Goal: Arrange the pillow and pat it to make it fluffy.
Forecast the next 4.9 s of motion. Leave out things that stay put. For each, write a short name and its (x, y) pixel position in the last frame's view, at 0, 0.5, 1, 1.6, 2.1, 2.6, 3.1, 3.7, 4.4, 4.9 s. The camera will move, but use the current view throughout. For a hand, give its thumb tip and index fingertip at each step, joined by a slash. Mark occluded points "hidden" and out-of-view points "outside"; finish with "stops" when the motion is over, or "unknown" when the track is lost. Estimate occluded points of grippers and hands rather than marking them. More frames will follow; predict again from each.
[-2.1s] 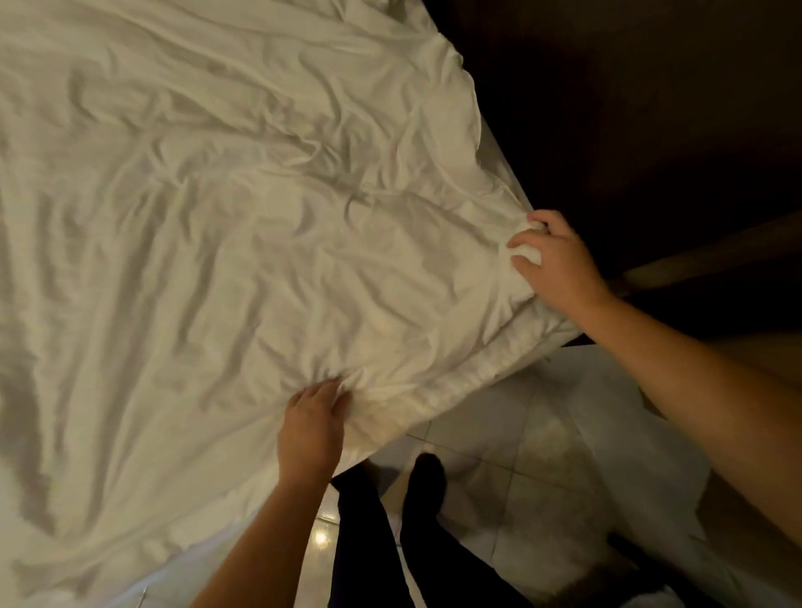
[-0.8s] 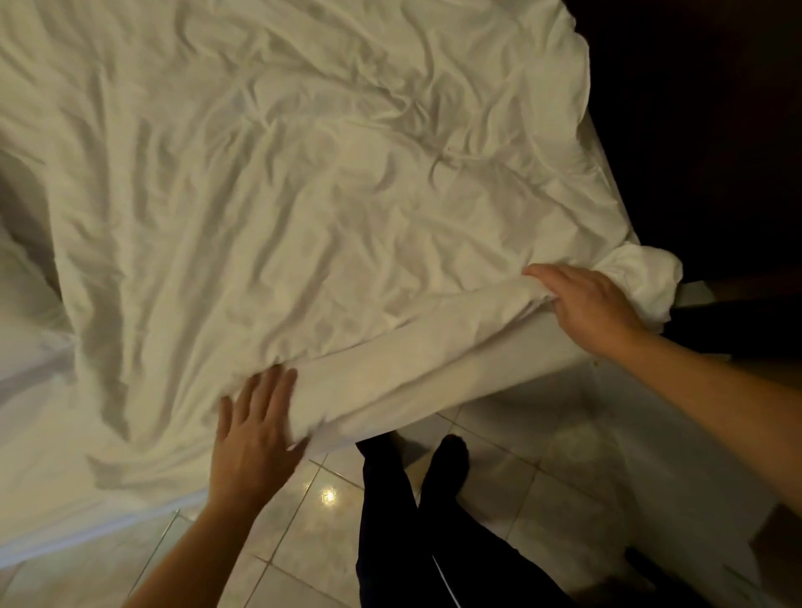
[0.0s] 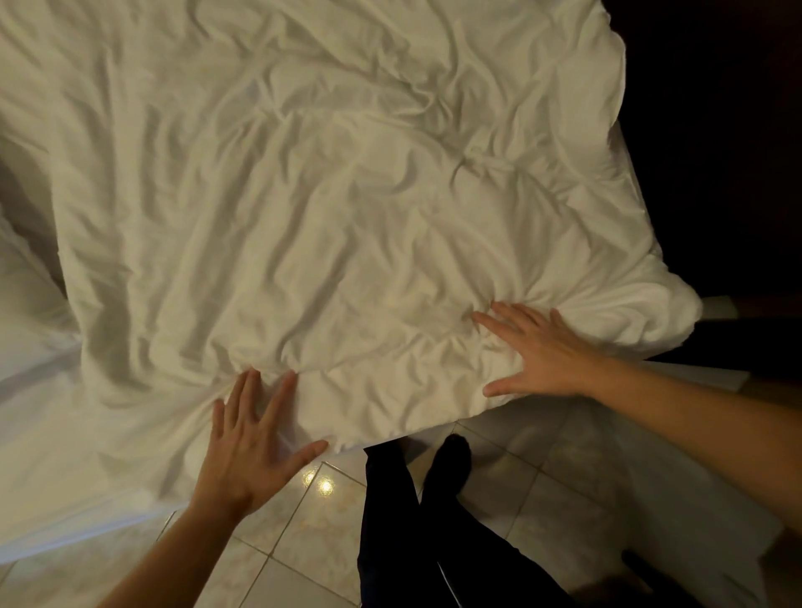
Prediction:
white blanket: (351, 150) (351, 152) (360, 154) (359, 73) (396, 237) (473, 574) (465, 313) outside outside (336, 59)
left hand: (324, 443)/(286, 371) (275, 461)/(258, 380) (229, 430)/(235, 391) (144, 464)/(154, 432) unknown
right hand: (486, 391)/(479, 308) (547, 367)/(538, 305) (556, 341)/(547, 310) (698, 280)/(670, 254) unknown

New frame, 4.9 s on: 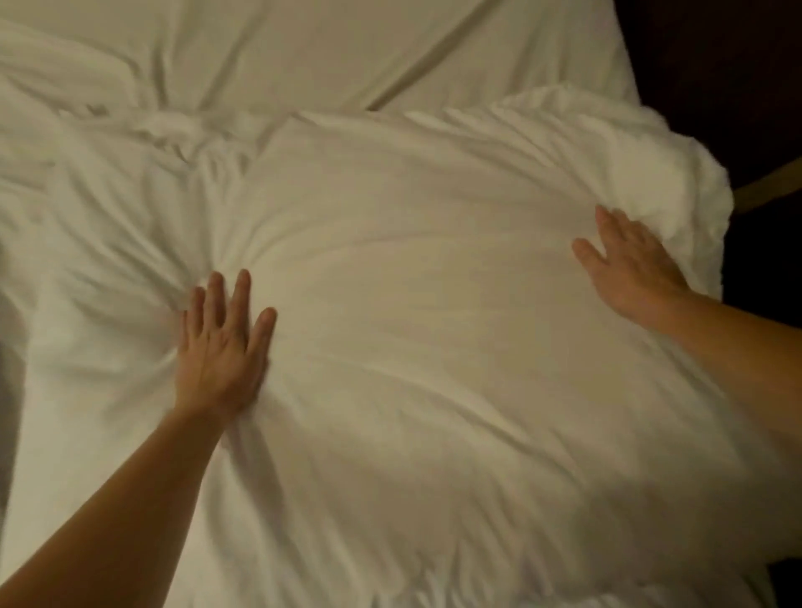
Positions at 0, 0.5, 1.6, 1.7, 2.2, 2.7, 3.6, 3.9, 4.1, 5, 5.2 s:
white blanket: (401, 338) (394, 352) (419, 397) (423, 386) (420, 388) (390, 399) (487, 337) (531, 314) (564, 311) (522, 423) (355, 441)
left hand: (267, 312)/(243, 277) (288, 360)/(264, 315) (166, 575)/(135, 527) (153, 601)/(120, 555) (146, 606)/(128, 557) (261, 549)/(243, 498) (770, 310)/(702, 237) (753, 312)/(655, 239) (744, 304)/(652, 234) (567, 220)/(563, 125) (360, 242)/(354, 130)
right hand: (579, 245)/(601, 213) (522, 297)/(540, 253) (509, 487)/(516, 423) (518, 499)/(524, 439) (541, 502)/(546, 447) (627, 512)/(643, 461) (731, 480)/(748, 468) (762, 491)/(736, 483) (769, 495)/(771, 471) (641, 587)/(679, 489) outside/(337, 580)

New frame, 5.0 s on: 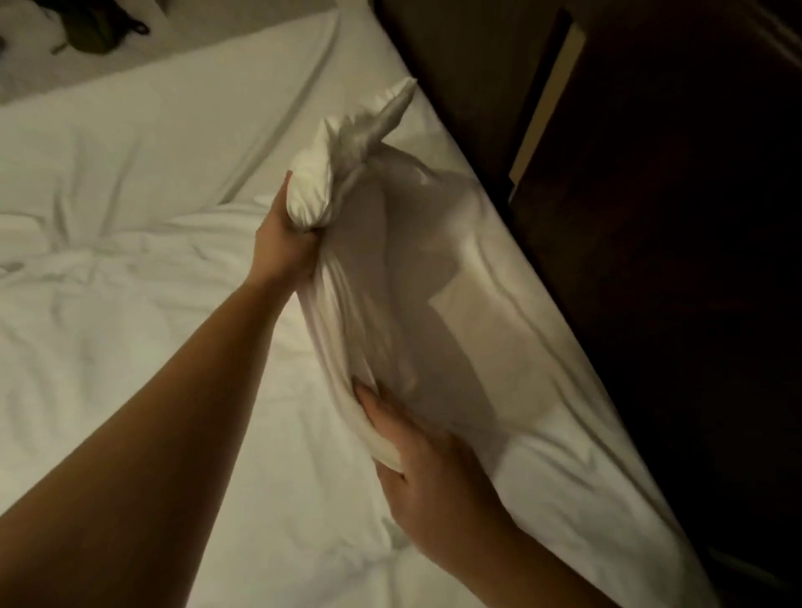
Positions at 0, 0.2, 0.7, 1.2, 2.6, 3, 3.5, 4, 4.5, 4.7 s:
white blanket: (301, 376) (237, 389) (143, 435) (175, 425) (178, 434) (155, 427) (167, 429) (161, 426) (164, 422) (143, 433)
left hand: (325, 237)/(306, 179) (166, 294)/(151, 227) outside outside outside outside outside outside outside outside
right hand: (381, 451)/(353, 376) (204, 554)/(138, 485) outside (81, 497)/(99, 440) (97, 495)/(113, 446) (60, 509)/(92, 454) (74, 529)/(109, 473) (76, 540)/(96, 485) (68, 549)/(98, 492) (44, 586)/(80, 520)

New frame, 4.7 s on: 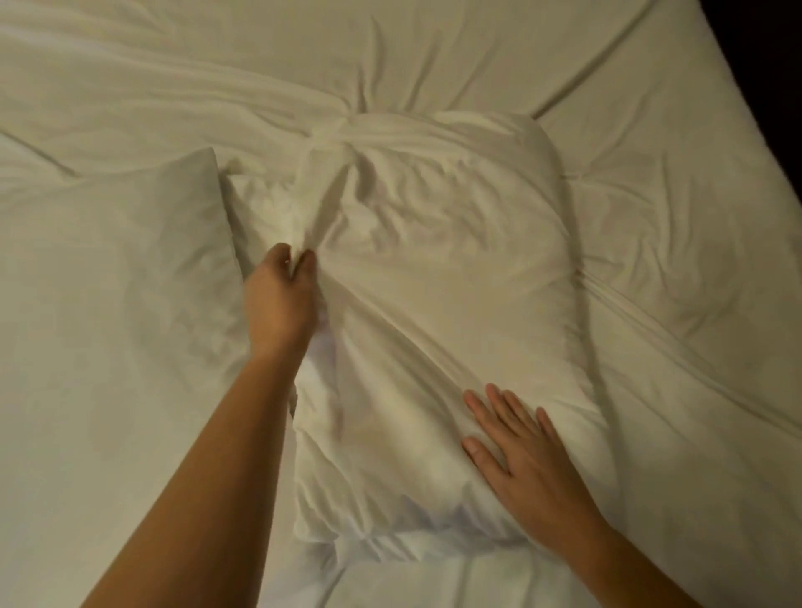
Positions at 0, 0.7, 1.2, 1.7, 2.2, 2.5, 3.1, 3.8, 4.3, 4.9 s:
white pillow: (113, 364) (113, 364) (113, 364) (113, 364) (113, 364) (113, 364) (143, 396) (142, 390) (21, 336) (458, 199)
left hand: (307, 254)/(296, 282) (368, 454)/(348, 465) (354, 531)/(329, 499) (425, 501)/(401, 449) (305, 523)/(272, 470) (95, 494)/(50, 448) (22, 399)/outside outside outside unknown
right hand: (476, 440)/(470, 391) (565, 475)/(614, 427) (601, 502)/(623, 445) (518, 505)/(535, 445) (465, 533)/(487, 446) (239, 494)/(271, 406) (99, 376)/(141, 314) (106, 361)/(122, 330) outside unknown

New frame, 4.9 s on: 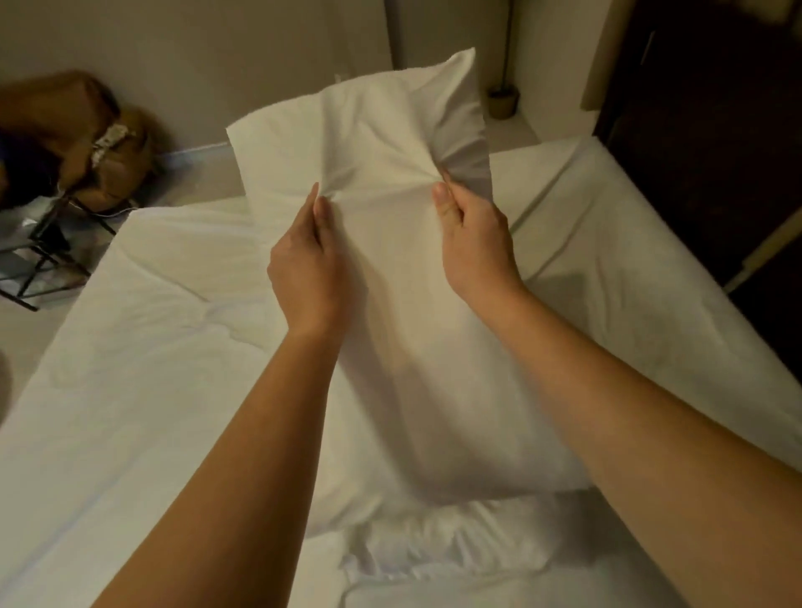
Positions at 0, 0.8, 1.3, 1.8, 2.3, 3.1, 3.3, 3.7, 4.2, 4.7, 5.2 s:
white blanket: (451, 533) (451, 533) (451, 533) (483, 362) (450, 354) (480, 338) (480, 350) (517, 339) (741, 284) (730, 296) (703, 314)
white pillow: (395, 295) (704, 321) (687, 338) (684, 332) (677, 321) (799, 298) (797, 299) outside outside outside outside
left hand: (312, 205)/(315, 182) (665, 243)/(648, 235) (654, 308)/(637, 304) (538, 354)/(494, 333) (527, 358)/(483, 342) (544, 359)/(485, 343) (545, 371)/(487, 355) (526, 350)/(504, 336) (726, 307)/(682, 290) (792, 398)/(711, 350) (725, 434)/(732, 393)
right hand: (442, 187)/(432, 181) (759, 240)/(738, 236) (729, 304)/(725, 282) (585, 350)/(574, 356) (593, 359)/(601, 348) (725, 313)/(698, 282) (730, 313)/(705, 280) (793, 290)/(764, 255) outside/(782, 251) (793, 282)/(765, 245) (789, 287)/(761, 251)

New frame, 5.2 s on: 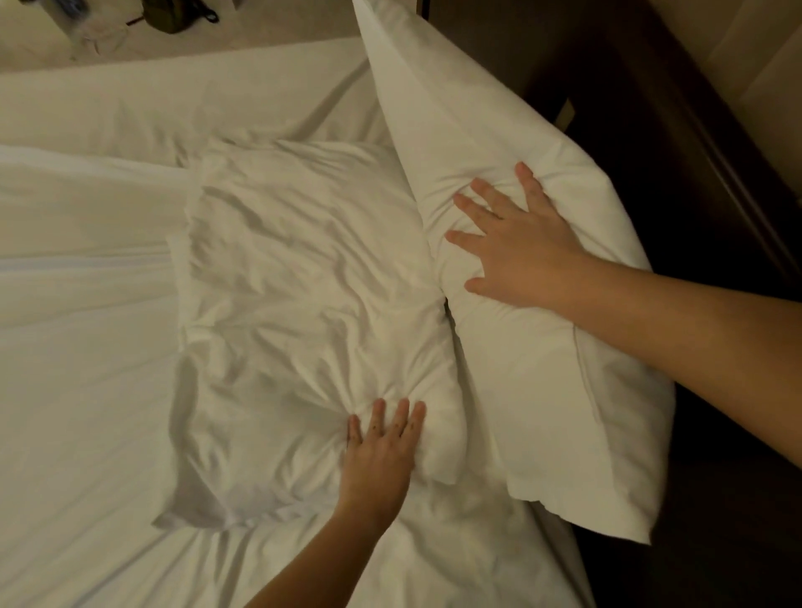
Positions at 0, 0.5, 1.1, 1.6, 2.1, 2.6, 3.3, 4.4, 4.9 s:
white blanket: (313, 326) (336, 340) (329, 328) (288, 318) stops
white pillow: (533, 282) (530, 293) (533, 290) (486, 295) (469, 309) (410, 322) (412, 316) (374, 325) (378, 330)
left hand: (397, 447)/(416, 398) (470, 472)/(458, 407) (284, 383)/(235, 375) (329, 268)/(297, 251) (427, 191)/(372, 188) (327, 275)/(285, 266) (351, 244)/(346, 222) (266, 280)/(242, 260) (339, 255)/(326, 224)
right hand: (462, 276)/(449, 223) (461, 280)/(448, 227) (454, 280)/(441, 225) (411, 250)/(397, 189) (491, 199)/(483, 182) (414, 282)/(411, 248) (479, 266)/(474, 256) (471, 270)/(495, 254) (415, 247)/(425, 222)

